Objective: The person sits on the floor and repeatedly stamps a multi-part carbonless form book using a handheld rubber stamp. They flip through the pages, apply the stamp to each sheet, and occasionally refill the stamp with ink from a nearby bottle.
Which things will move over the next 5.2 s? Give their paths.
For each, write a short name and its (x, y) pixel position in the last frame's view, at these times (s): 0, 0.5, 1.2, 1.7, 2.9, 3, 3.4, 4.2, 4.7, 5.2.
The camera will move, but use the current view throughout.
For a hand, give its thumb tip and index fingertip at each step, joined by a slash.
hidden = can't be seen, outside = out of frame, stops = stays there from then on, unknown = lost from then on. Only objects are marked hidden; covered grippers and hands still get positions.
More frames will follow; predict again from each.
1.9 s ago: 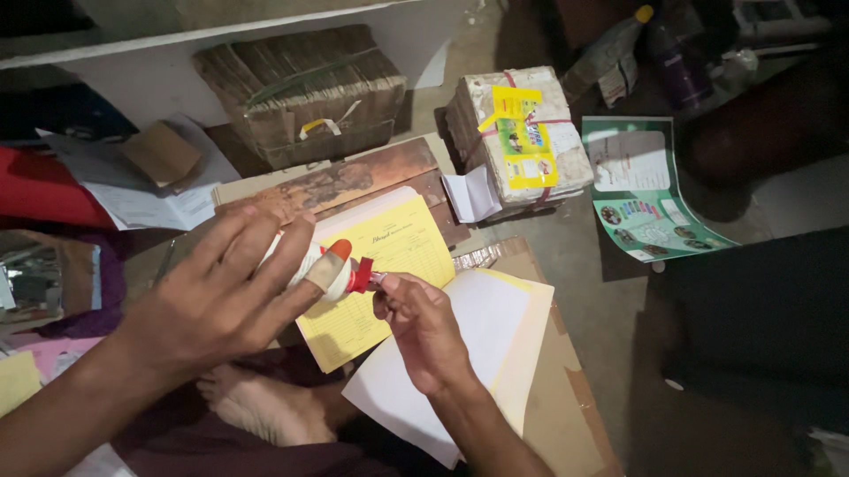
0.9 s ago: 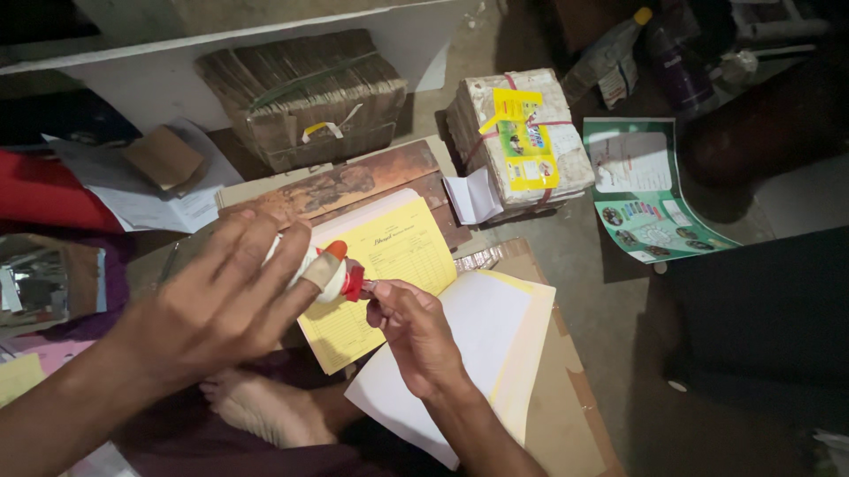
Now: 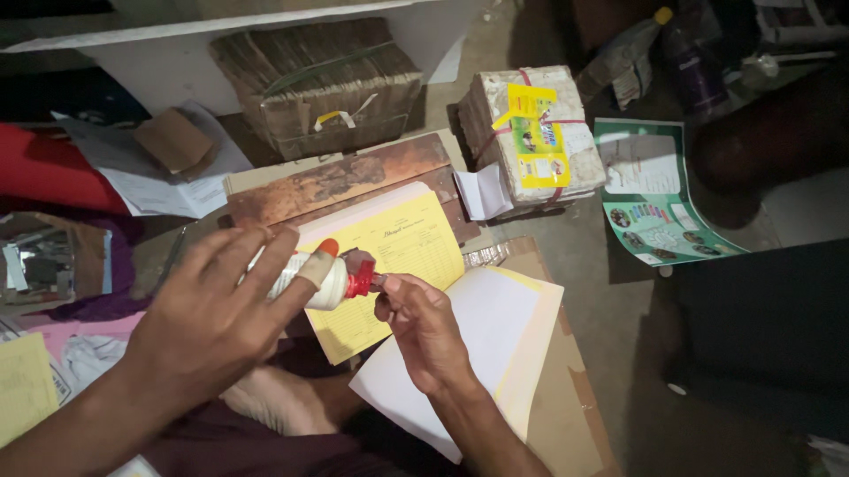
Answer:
white ink bottle with red cap: (309, 280) (303, 290) (299, 298) (295, 304) (134, 243) stops
small red ink pad: (363, 277) (357, 277) (355, 287) (349, 297) (452, 299) (458, 278) (386, 249) (350, 263) hidden hidden
metal hand stamp with brown knob: (354, 261) (354, 261) (354, 261) (354, 261) (354, 261) (354, 261) (336, 260) (338, 270) (358, 264) (435, 247)
left hand: (287, 300)/(317, 251) (279, 310)/(310, 262) (277, 313)/(300, 269) (273, 325)/(288, 272) (163, 252)/(122, 263) (243, 255)/(215, 244) (339, 241)/(337, 227) (322, 258)/(324, 242) (321, 247)/(314, 228) (311, 275)/(300, 260)
right hand: (392, 282)/(377, 286) (385, 279)/(377, 291) (381, 288)/(374, 301) (374, 295)/(362, 299) (488, 307)/(460, 305) (488, 287)/(468, 287) (396, 253)/(401, 248) (356, 264)/(367, 263) (356, 245)/(359, 224) (434, 244)/(428, 237)

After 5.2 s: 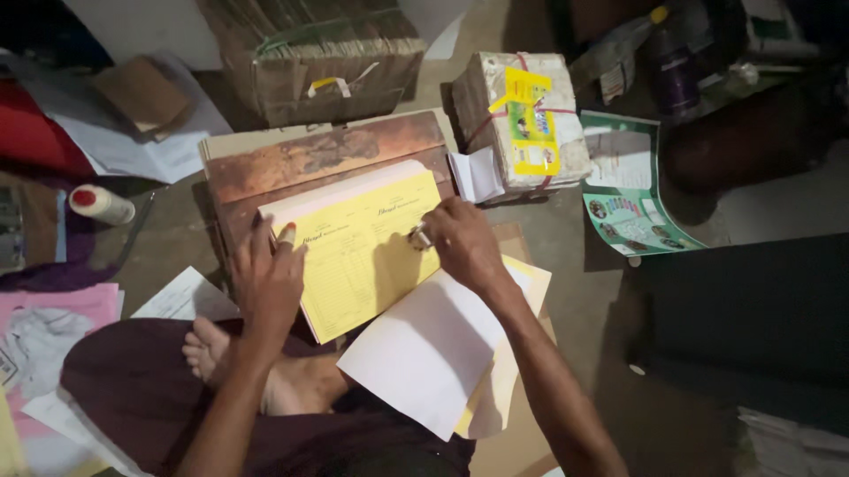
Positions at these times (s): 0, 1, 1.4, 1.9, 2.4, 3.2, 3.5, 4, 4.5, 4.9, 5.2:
metal hand stamp with brown knob: (427, 235) (429, 211) (423, 213) (443, 234) (423, 210) (442, 225) (422, 214) (435, 181) (426, 210) (420, 220) (425, 206)
multicolored carbonless form book: (387, 294) (405, 294) (405, 293) (401, 290) (402, 294) (397, 296) (398, 299) (399, 289) (406, 293) stops
left hand: (304, 257)/(293, 241) (396, 338)/(396, 332) (403, 340)/(403, 334) (325, 278)/(315, 250) (394, 337)/(395, 331) (318, 280)/(311, 284) (383, 336)/(384, 321) (352, 307)/(349, 308) (296, 268)/(291, 246) (360, 326)/(365, 313) (319, 281)/(313, 280)
right hand: (432, 232)/(426, 225) (435, 183)/(438, 165) (432, 189)/(435, 168) (453, 216)/(458, 194) (435, 180)/(436, 163) (465, 188)/(470, 173) (434, 188)/(434, 176) (460, 158)/(456, 149) (433, 184)/(433, 176) (430, 190)/(429, 183) (446, 175)/(446, 167)

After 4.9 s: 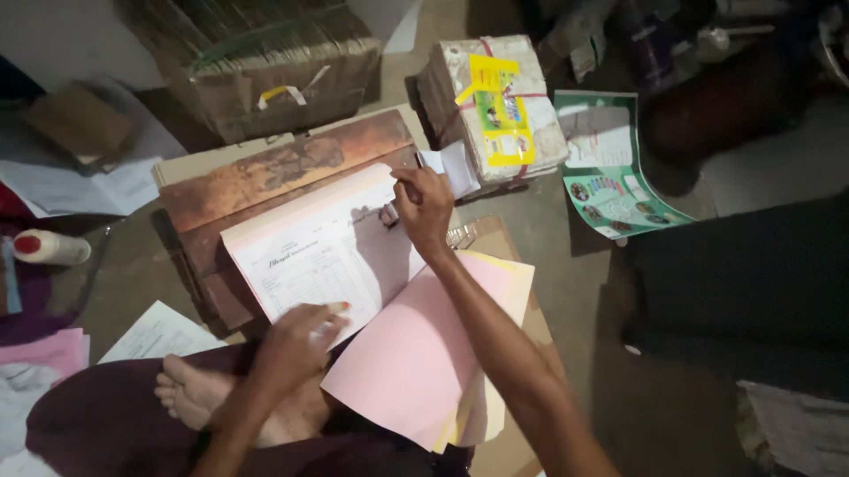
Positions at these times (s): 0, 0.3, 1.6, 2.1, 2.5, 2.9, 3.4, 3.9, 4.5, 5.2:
metal hand stamp with brown knob: (395, 211) (399, 196) (392, 207) (419, 184) (396, 204) (406, 193) (398, 205) (419, 230) (393, 203) (420, 191)
left hand: (340, 326)/(345, 312) (292, 284)/(285, 283) (345, 320)/(348, 312) (344, 324)/(346, 313) (284, 281)/(273, 264) (367, 337)/(366, 332) (348, 325)/(349, 317) (272, 275)/(266, 268) (340, 313)/(344, 300) (319, 302)/(316, 304)
right hand: (400, 180)/(398, 173) (416, 163)/(415, 154) (397, 185)/(396, 175) (444, 157)/(444, 141) (400, 178)/(399, 167) (417, 155)/(416, 147) (405, 171)/(403, 163) (424, 187)/(426, 171) (399, 172)/(395, 161) (450, 163)/(446, 155)

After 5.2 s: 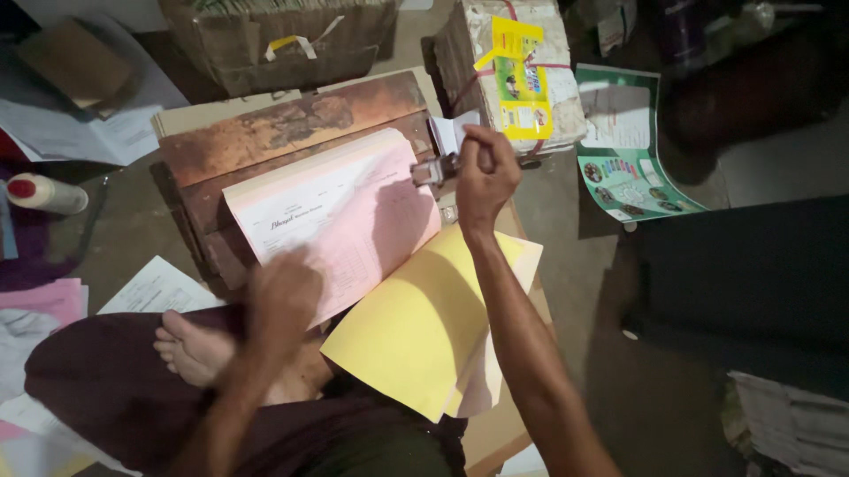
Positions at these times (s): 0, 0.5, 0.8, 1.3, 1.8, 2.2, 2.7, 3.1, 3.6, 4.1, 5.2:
metal hand stamp with brown knob: (436, 170) (401, 180) (426, 146) (404, 180) (428, 202) (407, 178) (427, 160) (402, 179) (406, 176) (562, 200) (409, 182)
left hand: (327, 278)/(324, 279) (272, 246)/(259, 222) (363, 311)/(363, 302) (335, 283)/(337, 273) (269, 244)/(258, 229) (370, 314)/(371, 308) (334, 281)/(332, 266) (334, 286)/(334, 271) (346, 293)/(346, 275) (333, 296)/(326, 283) (347, 277)/(344, 262)
right hand: (470, 141)/(466, 132) (412, 150)/(409, 141) (452, 114)/(450, 106) (411, 150)/(410, 141) (441, 159)/(444, 143) (423, 141)/(420, 130) (445, 130)/(442, 118) (410, 146)/(407, 135) (418, 138)/(415, 131) (588, 179)/(590, 175) (415, 149)/(413, 139)

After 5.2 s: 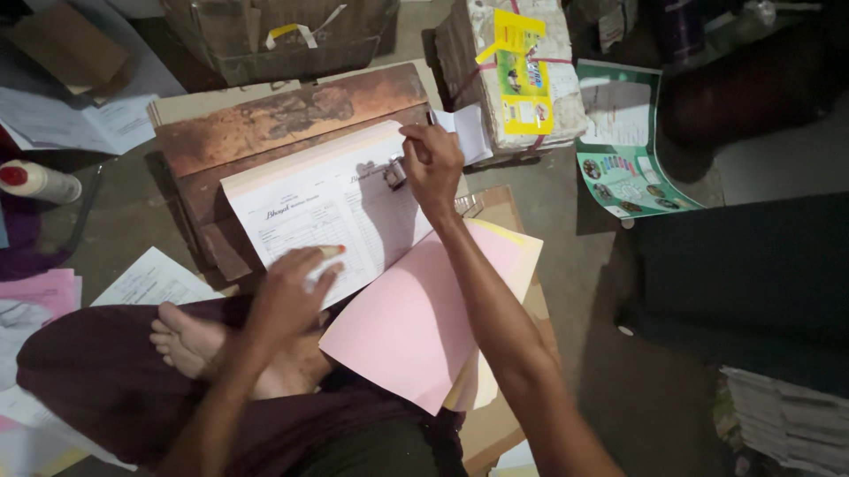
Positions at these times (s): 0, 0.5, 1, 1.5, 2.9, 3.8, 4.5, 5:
metal hand stamp with brown knob: (401, 171) (410, 171) (416, 154) (400, 171) (392, 178) (397, 174) (399, 161) (392, 177)
left hand: (337, 268)/(335, 252) (322, 264)/(322, 257) (370, 315)/(367, 315) (312, 267)/(313, 257) (339, 299)/(335, 291) (279, 250)/(267, 235) (277, 242)/(266, 241) (277, 248)/(262, 232)
right hand: (407, 137)/(404, 127) (426, 140)/(423, 132) (438, 125)/(435, 110) (413, 136)/(408, 124) (405, 139)/(403, 132) (409, 132)/(408, 126) (421, 122)/(418, 115) (399, 142)/(398, 136)

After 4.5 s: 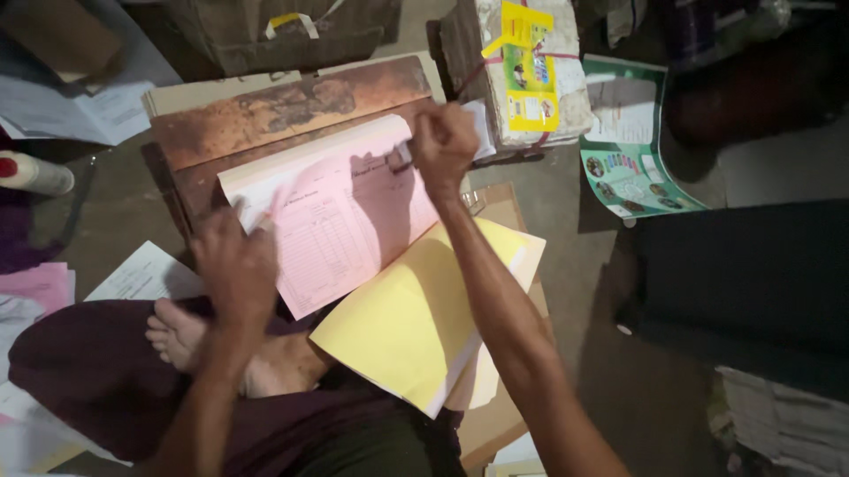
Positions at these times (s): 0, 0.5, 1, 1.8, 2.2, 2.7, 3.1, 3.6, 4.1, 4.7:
metal hand stamp with brown knob: (405, 155) (397, 171) (400, 164) (400, 155) (402, 165) (405, 160) (406, 159) (433, 131) (404, 160) (429, 138)
left hand: (280, 234)/(269, 233) (279, 240)/(264, 224) (316, 266)/(309, 261) (271, 223)/(259, 211) (334, 272)/(326, 267) (355, 304)/(346, 302) (283, 234)/(282, 220) (351, 292)/(353, 290) (359, 287)/(360, 280) (335, 287)/(331, 281)
right hand: (428, 116)/(425, 109) (405, 136)/(404, 129) (409, 133)/(407, 126) (414, 119)/(413, 112) (412, 133)/(412, 124) (423, 118)/(421, 112) (424, 131)/(422, 123) (455, 107)/(453, 100) (411, 134)/(411, 123) (452, 115)/(450, 102)

